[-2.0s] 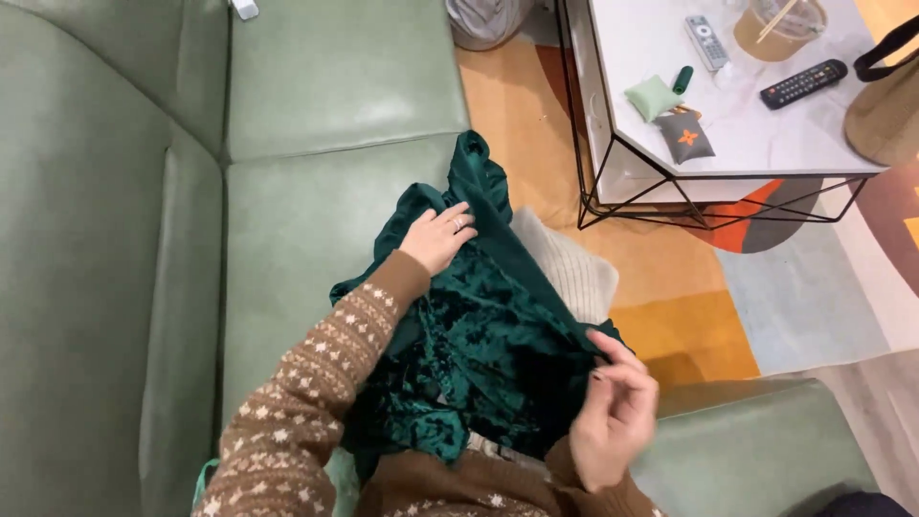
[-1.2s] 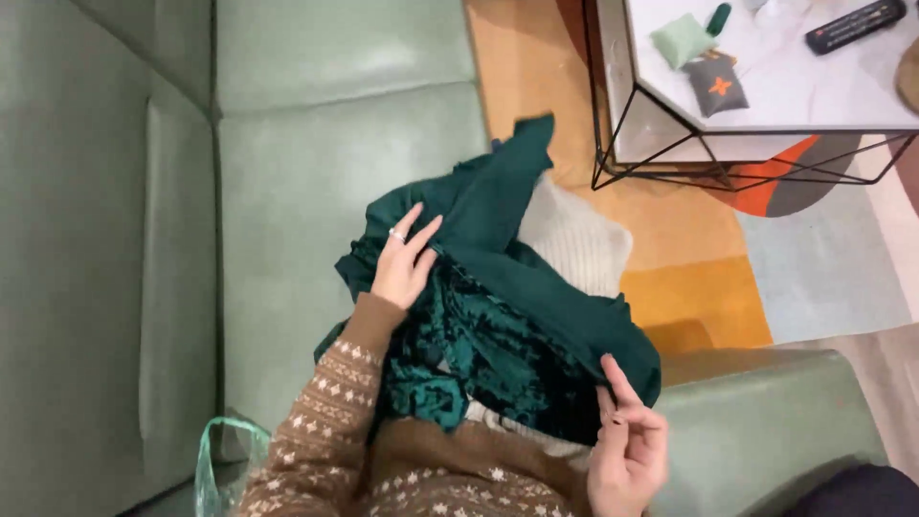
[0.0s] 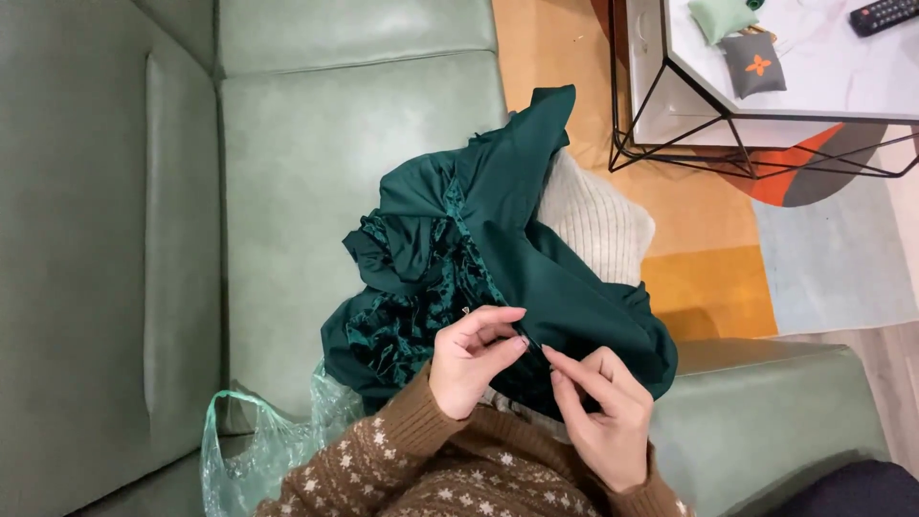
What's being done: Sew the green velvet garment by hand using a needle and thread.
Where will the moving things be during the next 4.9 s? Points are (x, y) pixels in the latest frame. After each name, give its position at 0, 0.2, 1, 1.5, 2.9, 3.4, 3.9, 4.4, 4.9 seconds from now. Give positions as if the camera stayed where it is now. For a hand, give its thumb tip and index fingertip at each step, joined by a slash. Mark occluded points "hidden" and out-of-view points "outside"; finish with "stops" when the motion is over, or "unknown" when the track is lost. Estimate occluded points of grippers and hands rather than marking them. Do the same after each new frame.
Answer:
sewing needle with thread: (536, 343) (535, 344) (529, 352) (526, 355) (520, 349) (519, 351) (518, 351) (519, 351) (517, 338)
left hand: (523, 344)/(523, 315) (523, 346)/(521, 315) (522, 352)/(520, 311) (521, 354)/(518, 310) (506, 339)/(506, 302) (509, 344)/(507, 305) (511, 347)/(510, 300) (514, 349)/(513, 301) (504, 331)/(506, 303)
right hand: (558, 370)/(547, 348) (555, 373)/(545, 349) (553, 374)/(534, 356) (539, 381)/(530, 361) (538, 376)/(529, 352) (535, 374)/(526, 355) (537, 367)/(524, 356) (540, 359)/(525, 354) (536, 360)/(526, 341)

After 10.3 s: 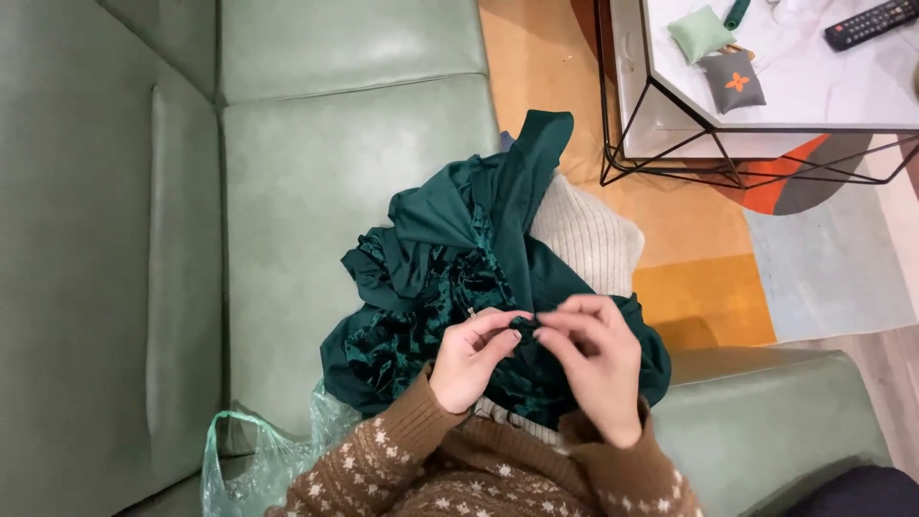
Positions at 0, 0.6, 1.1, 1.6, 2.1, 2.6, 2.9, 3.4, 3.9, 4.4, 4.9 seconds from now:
sewing needle with thread: (530, 326) (608, 248) (598, 235) (571, 245) (552, 324) (525, 340) (508, 329) stops
left hand: (517, 333)/(529, 315) (551, 355)/(549, 322) (554, 346)/(546, 360) (568, 361)/(557, 369) (523, 309)/(514, 313) (494, 313)/(497, 294) (498, 328)/(499, 297) (500, 330)/(499, 296) (502, 331)/(501, 298) stops
right hand: (541, 330)/(542, 319) (614, 236)/(606, 251) (605, 226)/(607, 237) (597, 242)/(589, 244) (572, 329)/(570, 329) (536, 353)/(534, 340) (522, 354)/(518, 333) stops

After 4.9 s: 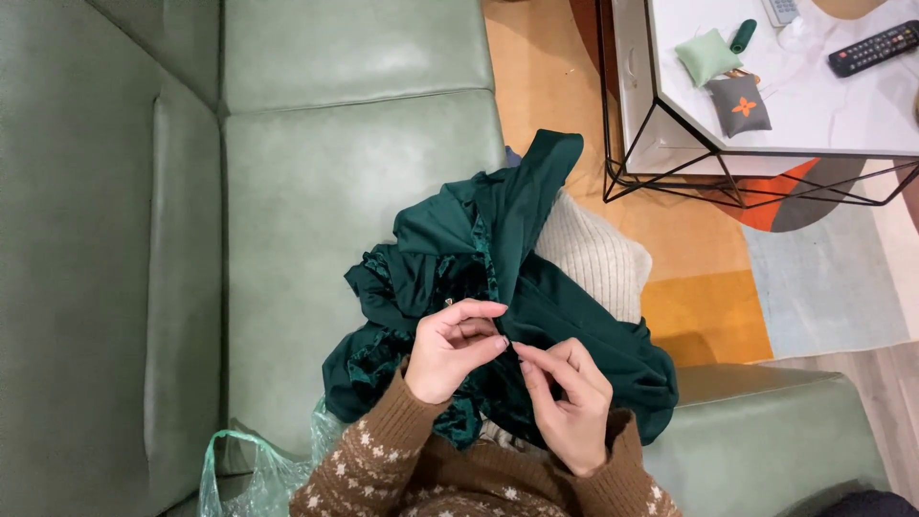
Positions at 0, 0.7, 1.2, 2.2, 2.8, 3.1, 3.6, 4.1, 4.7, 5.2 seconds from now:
left hand: (505, 343)/(504, 311) (509, 350)/(507, 305) (504, 328)/(508, 303) (501, 333)/(501, 300) (505, 338)/(503, 295) (508, 337)/(504, 298) (500, 323)/(497, 298) (501, 330)/(495, 287) (504, 332)/(500, 297) (503, 330)/(498, 297)

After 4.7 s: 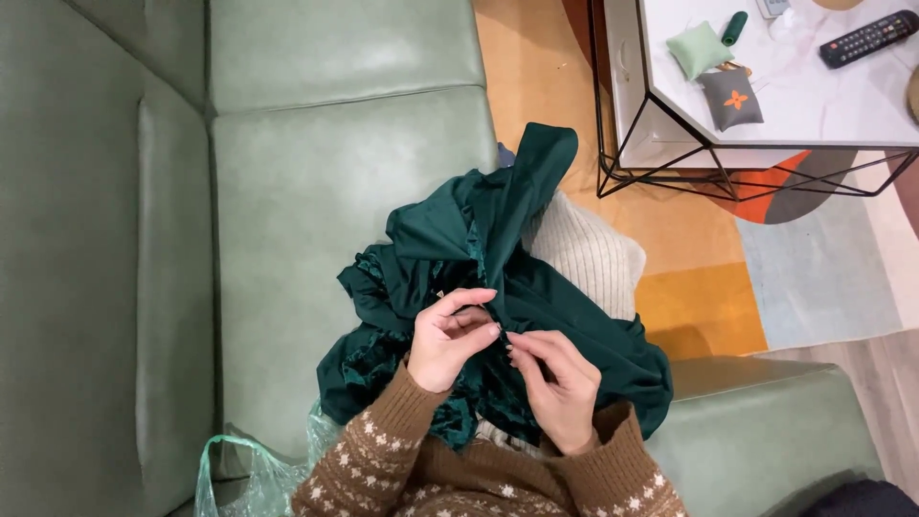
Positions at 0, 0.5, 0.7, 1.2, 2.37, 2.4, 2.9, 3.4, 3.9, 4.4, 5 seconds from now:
green velvet garment: (487, 284) (486, 284) (487, 281) (490, 289) (479, 294) (479, 294) (482, 298) (483, 303) (488, 295) (529, 306) (510, 284)
sewing needle with thread: (504, 332) (502, 330) (499, 329) (520, 327) (548, 257) (546, 257) (567, 278) (549, 306) (540, 327) (713, 411) (596, 346)
left hand: (497, 329)/(493, 295) (497, 328)/(491, 294) (496, 327)/(492, 289) (517, 329)/(522, 309) (533, 346)/(526, 314) (533, 346)/(527, 320) (544, 351)/(535, 343) (495, 265)/(499, 250) (511, 255)/(502, 241) (671, 345)/(665, 311) (570, 340)/(560, 288)
right hand: (515, 348)/(511, 337) (513, 349)/(507, 334) (522, 344)/(506, 334) (525, 328)/(535, 330) (560, 248)/(563, 250) (558, 246)/(561, 248) (581, 268)/(580, 270) (563, 302)/(560, 300) (551, 329)/(550, 330) (749, 429)/(755, 449) (611, 347)/(605, 344)

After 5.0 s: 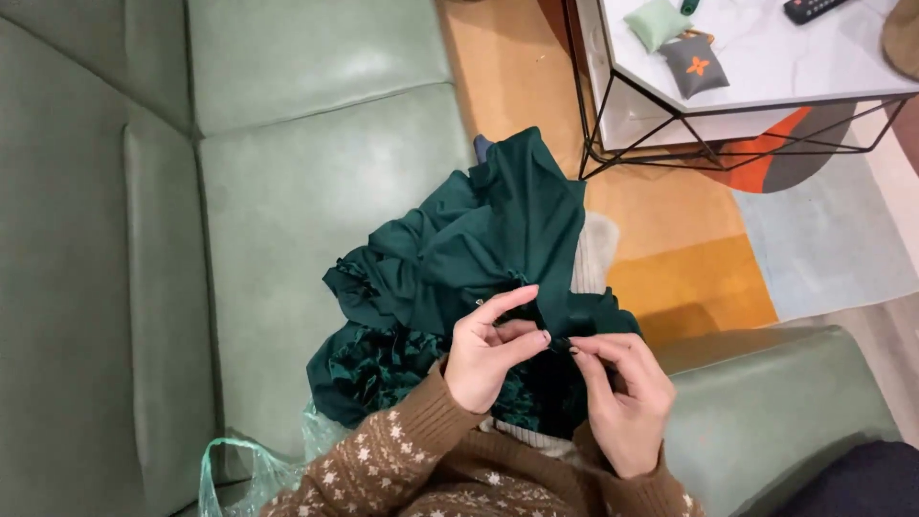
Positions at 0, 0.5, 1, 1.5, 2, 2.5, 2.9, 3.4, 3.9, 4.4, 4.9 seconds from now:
sewing needle with thread: (566, 346) (566, 351) (566, 354) (559, 357) (556, 362) (557, 365) (561, 358) (546, 350) stops
left hand: (545, 341)/(534, 291) (550, 352)/(540, 310) (550, 355)/(550, 325) (551, 356)/(550, 331) (551, 360)/(550, 321) (551, 365)/(551, 325) (551, 360)/(546, 314) (537, 341)/(538, 311) (539, 346)/(543, 313) (539, 347)/(540, 311) (539, 346)/(541, 301)
right hand: (581, 346)/(574, 343) (577, 378)/(579, 353) (582, 379)/(578, 355) (568, 382)/(571, 358) (562, 384)/(568, 365) (571, 376)/(566, 367) (569, 372)/(569, 360) (573, 379)/(557, 355) (572, 373)/(556, 356) (556, 374)/(554, 356) (563, 361)/(557, 351)

